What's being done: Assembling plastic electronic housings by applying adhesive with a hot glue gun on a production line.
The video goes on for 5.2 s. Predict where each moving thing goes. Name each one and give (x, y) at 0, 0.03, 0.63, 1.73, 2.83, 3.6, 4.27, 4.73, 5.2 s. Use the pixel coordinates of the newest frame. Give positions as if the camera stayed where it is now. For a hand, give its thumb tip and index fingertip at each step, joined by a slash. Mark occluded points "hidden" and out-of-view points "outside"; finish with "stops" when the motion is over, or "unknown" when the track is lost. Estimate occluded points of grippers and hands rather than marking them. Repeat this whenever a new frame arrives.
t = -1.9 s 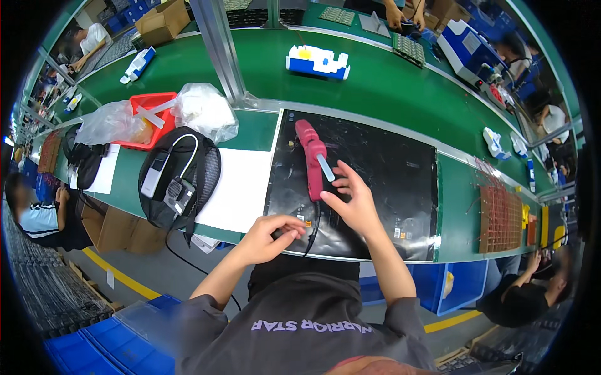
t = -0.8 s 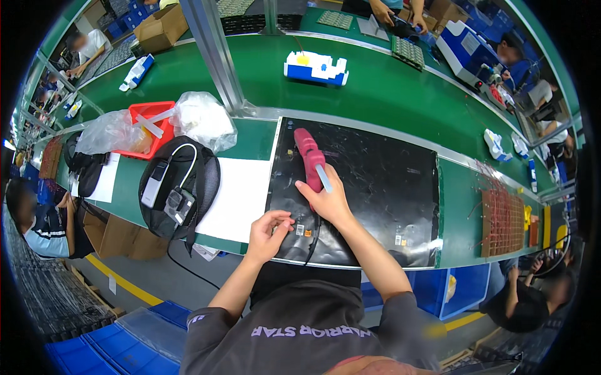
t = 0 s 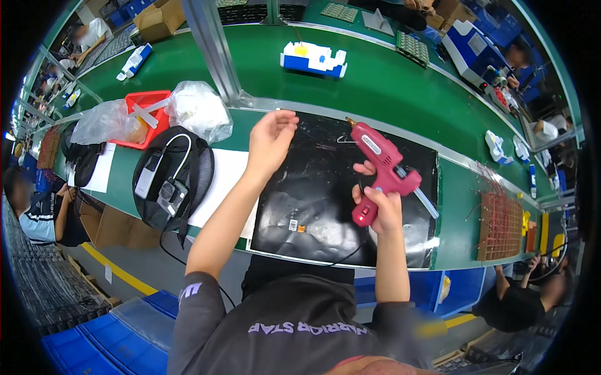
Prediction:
pink hot glue gun: (383, 161) (387, 163) (380, 178) (369, 177) (380, 176) (370, 178) (370, 177) (367, 181) (367, 180)
left hand: (296, 134)/(296, 125) (300, 122)/(300, 114) (339, 168)/(340, 164) (345, 188)/(352, 177) (289, 203)/(292, 193) (279, 260)/(303, 227) outside unknown
right hand: (366, 190)/(367, 163) (370, 193)/(371, 165) (363, 200)/(362, 181) (351, 203)/(352, 184) (362, 194)/(360, 179) (360, 193)/(356, 176) (358, 195)/(354, 177) (356, 198)/(352, 178) (353, 197)/(350, 177)

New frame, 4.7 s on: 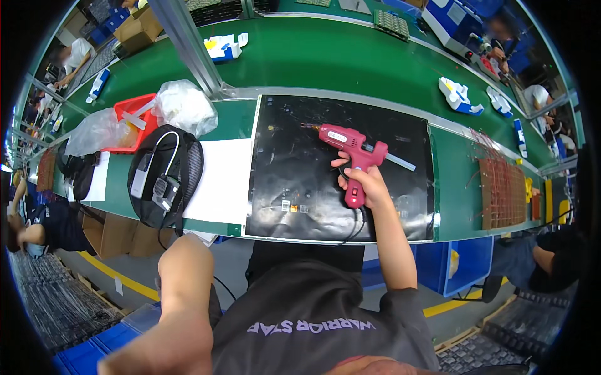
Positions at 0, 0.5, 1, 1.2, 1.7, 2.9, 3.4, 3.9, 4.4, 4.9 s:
pink hot glue gun: (354, 150) (352, 149) (349, 151) (351, 151) (348, 155) (370, 171) (412, 184) (393, 187) (366, 188) (341, 197)
white and blue plastic housing with red wire: (458, 97) (458, 97) (458, 97) (458, 97) (440, 89) (351, 61) (328, 177) (310, 195) stops
right hand: (347, 171)/(341, 153) (345, 170)/(338, 152) (343, 173)/(337, 153) (342, 174)/(339, 156) (335, 175)/(333, 154) (359, 196)/(355, 175) (398, 220)/(395, 193) (383, 221)/(380, 198) (362, 219)/(357, 204) (340, 227)/(339, 214)

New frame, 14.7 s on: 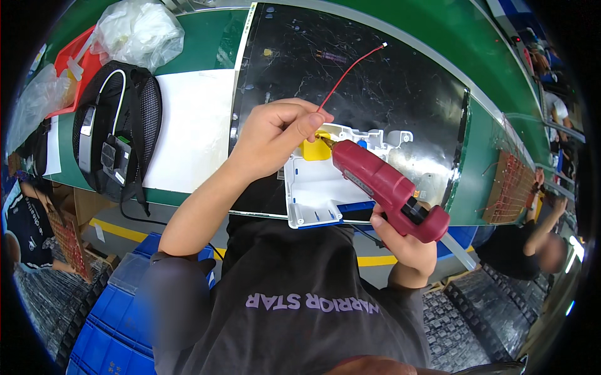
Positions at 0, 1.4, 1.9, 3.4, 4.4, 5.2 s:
pink hot glue gun: (385, 186) (394, 201) (402, 201) (503, 269) (464, 218) (455, 188)
white and blue plastic housing with red wire: (332, 176) (332, 176) (332, 176) (360, 170) outside hidden
left hand: (320, 118)/(311, 138) (321, 119)/(319, 128) (322, 121)/(325, 120) (324, 92)/(330, 97) outside (350, 6)/outside
right hand: (375, 223)/(379, 207) (381, 240)/(383, 212) (386, 240)/(387, 214) (470, 296)/(480, 270) (446, 243)/(446, 217) (438, 218)/(437, 194)

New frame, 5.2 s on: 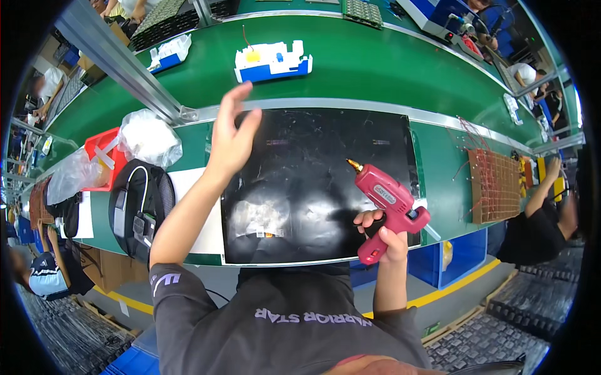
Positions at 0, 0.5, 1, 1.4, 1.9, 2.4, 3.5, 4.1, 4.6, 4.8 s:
pink hot glue gun: (391, 202) (390, 201) (386, 206) (392, 199) (391, 199) (387, 192) (382, 198) stops
left hand: (258, 110)/(250, 87) (271, 197)/(272, 178) (298, 159)/(297, 154) (236, 225)/(244, 223) (268, 283)/(274, 288) (247, 288)/(249, 302) (303, 209)/(297, 190) (270, 253)/(275, 255) (119, 331)/(132, 330) (92, 335)/(98, 337)
right hand: (383, 232)/(377, 214) (390, 232)/(379, 215) (386, 238)/(375, 221) (389, 228)/(381, 213) (388, 225)/(379, 210) (385, 221)/(377, 206) (376, 225)/(369, 211) (376, 226)/(371, 212) (376, 220)/(370, 209) (374, 221)/(368, 209)

